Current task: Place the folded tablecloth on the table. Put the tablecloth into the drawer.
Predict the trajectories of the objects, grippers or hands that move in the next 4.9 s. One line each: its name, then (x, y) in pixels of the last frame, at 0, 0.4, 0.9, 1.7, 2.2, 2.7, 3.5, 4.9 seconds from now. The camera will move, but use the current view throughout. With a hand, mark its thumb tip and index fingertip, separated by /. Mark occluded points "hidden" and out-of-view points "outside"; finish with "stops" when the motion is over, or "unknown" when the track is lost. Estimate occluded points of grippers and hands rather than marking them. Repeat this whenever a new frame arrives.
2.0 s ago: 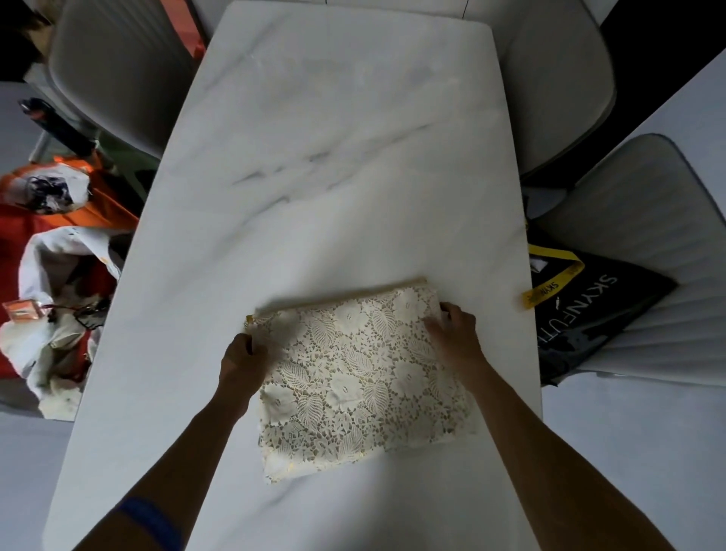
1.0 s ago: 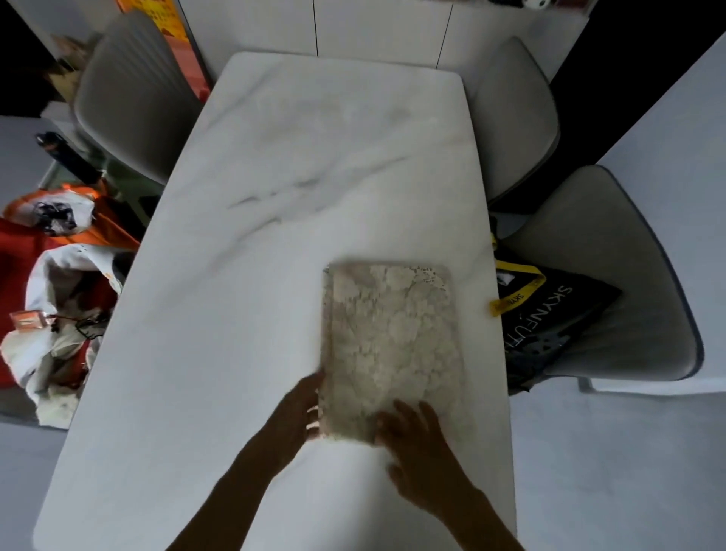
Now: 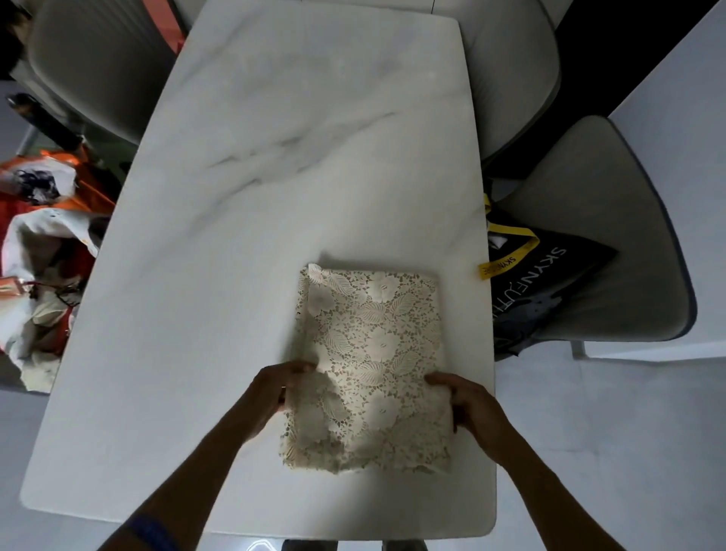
cream lace tablecloth: (369, 369) (362, 386) (357, 329) (360, 332) (357, 325) (359, 322) (325, 381) hidden
left hand: (291, 395)/(317, 372) (277, 424)/(301, 381) (287, 342)/(279, 367) (308, 318)/(303, 304) (278, 367)/(299, 345) (324, 375)/(315, 341) (254, 402)/(274, 385) unknown
right hand: (447, 403)/(425, 381) (443, 418)/(430, 389) (424, 344)/(421, 360) (405, 313)/(411, 302) (422, 374)/(418, 339) (413, 365)/(418, 358) (393, 383)/(393, 352) unknown

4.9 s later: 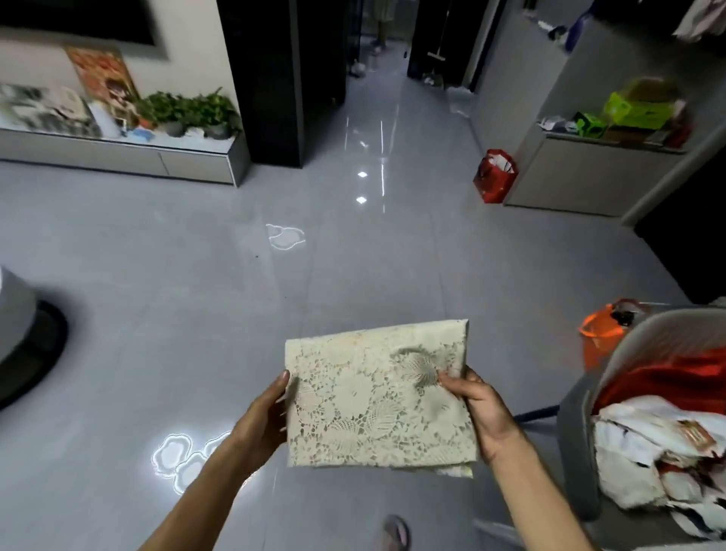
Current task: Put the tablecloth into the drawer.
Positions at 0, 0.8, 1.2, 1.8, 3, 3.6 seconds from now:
cream lace tablecloth: (379, 398) (212, 170) (169, 107) (136, 67) (157, 157) (156, 153)
left hand: (297, 378)/(310, 381) (177, 175)/(174, 166) (140, 112)/(136, 104) (113, 70)/(111, 67) (161, 161)/(165, 152) (158, 153)/(166, 150)
right hand: (432, 386)/(420, 367) (260, 185)/(260, 171) (214, 128)/(217, 116) (171, 85)/(178, 82) (198, 175)/(200, 175) (203, 174)/(203, 175)

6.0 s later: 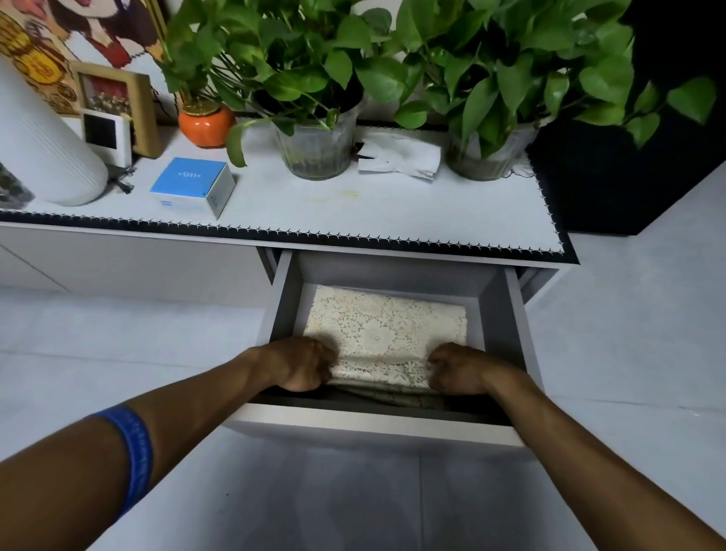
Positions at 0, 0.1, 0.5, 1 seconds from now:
grey cabinet drawer: (388, 429) (388, 429) (388, 439) (402, 349)
right hand: (432, 378)/(427, 363) (434, 382)/(428, 363) (406, 439)/(387, 394) (447, 375)/(435, 357)

